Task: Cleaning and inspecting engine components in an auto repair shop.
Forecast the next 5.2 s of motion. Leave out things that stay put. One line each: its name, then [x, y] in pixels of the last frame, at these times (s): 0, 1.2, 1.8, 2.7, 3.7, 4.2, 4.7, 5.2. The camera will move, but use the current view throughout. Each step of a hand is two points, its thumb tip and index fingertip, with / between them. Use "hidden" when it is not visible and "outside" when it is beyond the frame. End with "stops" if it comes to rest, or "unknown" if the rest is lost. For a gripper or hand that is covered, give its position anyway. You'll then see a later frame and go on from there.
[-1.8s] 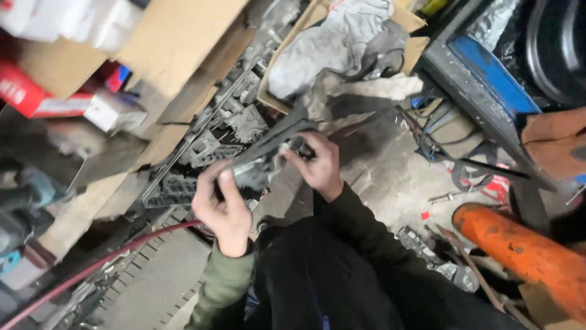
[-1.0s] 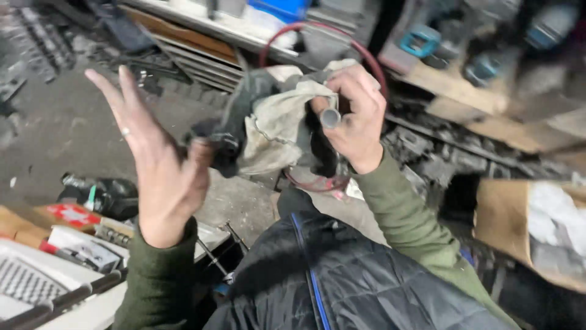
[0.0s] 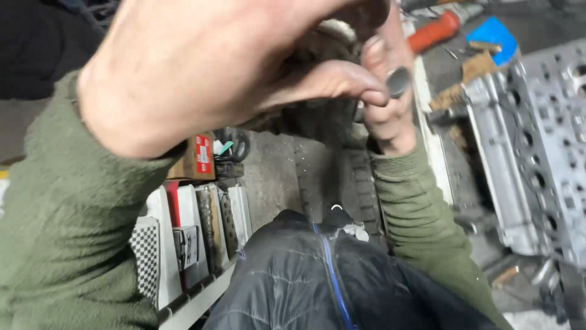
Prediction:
grey and beige rag: [316, 78] outside outside outside outside outside outside outside
steel engine valve: [396, 82] outside outside hidden outside hidden hidden hidden
left hand: [322, 90]/[331, 14] outside outside outside outside outside outside outside
right hand: [368, 60]/[351, 17] outside outside outside outside outside outside outside

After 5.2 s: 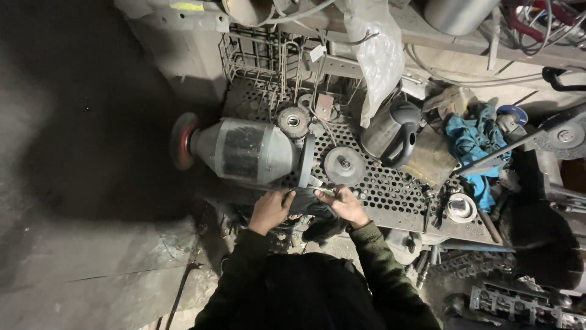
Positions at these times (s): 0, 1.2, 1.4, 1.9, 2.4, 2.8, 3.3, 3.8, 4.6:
grey and beige rag: [313, 209] [314, 205] [313, 204] [314, 201] [317, 201] [317, 218] [323, 216] [310, 200] [311, 195]
left hand: [293, 193]/[288, 192] [293, 189]/[290, 192] [293, 188]/[289, 191] [291, 187]/[286, 192] [286, 186]/[280, 188] [289, 208]/[286, 202] [300, 221]/[297, 205] [289, 196]/[281, 187] [282, 196]/[274, 178]
right hand: [317, 194]/[320, 197] [320, 184]/[322, 189] [319, 182]/[321, 183] [318, 177]/[320, 176] [334, 167]/[336, 165] [347, 199]/[336, 195] [330, 214]/[329, 205] [317, 187]/[318, 183] [324, 173]/[331, 170]

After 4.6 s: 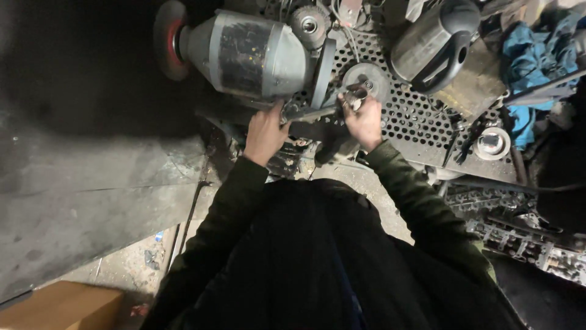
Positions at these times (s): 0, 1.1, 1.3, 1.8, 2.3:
grey and beige rag: [322, 121] [364, 286] outside outside outside
left hand: [289, 121]/[280, 99] [259, 143]/[245, 142] [307, 327]/[325, 304] outside outside
right hand: [340, 96]/[348, 93] [402, 303]/[398, 297] outside outside outside

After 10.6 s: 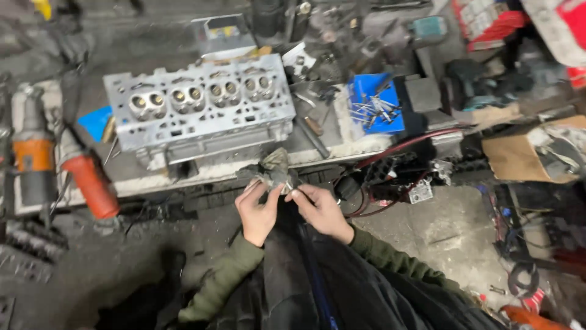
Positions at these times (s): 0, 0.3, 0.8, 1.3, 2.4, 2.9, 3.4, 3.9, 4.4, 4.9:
grey and beige rag: [271, 171] [255, 172] [311, 154] [315, 161] [249, 143] [257, 148] [209, 184] [255, 130] [267, 157] [232, 163]
steel engine valve: [289, 187] [279, 189] [317, 171] hidden [286, 152] [291, 140] [304, 88] [297, 140] [267, 178] [216, 185]
left hand: [280, 183]/[271, 185] [269, 187]/[262, 188] [305, 160]/[298, 166] [305, 164]/[290, 164] [242, 147]/[241, 146] [251, 149]/[254, 152] [179, 173]/[191, 189] [246, 139]/[246, 139] [270, 165]/[260, 158] [220, 173]/[218, 165]
right hand: [296, 193]/[292, 199] [288, 189]/[283, 205] [320, 175]/[316, 173] [320, 177]/[328, 169] [284, 153]/[287, 146] [289, 139]/[287, 134] [291, 94]/[291, 92] [283, 140]/[279, 138] [279, 188]/[267, 181] [246, 170]/[246, 162]

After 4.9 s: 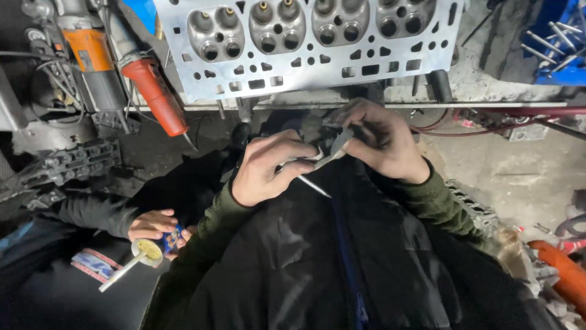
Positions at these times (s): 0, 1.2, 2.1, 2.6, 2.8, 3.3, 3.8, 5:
grey and beige rag: [328, 139] [428, 111] [404, 51] [402, 53] [410, 60] [384, 54] [341, 61] [349, 79]
steel engine valve: [309, 183] [424, 117] [393, 63] [397, 62] [406, 75] [388, 75] [338, 84] [352, 98]
left hand: [315, 166]/[313, 152] [412, 114]/[411, 87] [370, 82]/[379, 54] [380, 84]/[385, 57] [392, 92]/[395, 67] [383, 89]/[382, 69] [335, 92]/[333, 78] [345, 109]/[338, 97]
right hand: [342, 143]/[344, 128] [453, 72]/[429, 80] [381, 84]/[405, 40] [400, 91]/[409, 49] [415, 93]/[411, 52] [382, 94]/[394, 53] [345, 93]/[358, 49] [354, 98]/[353, 45]

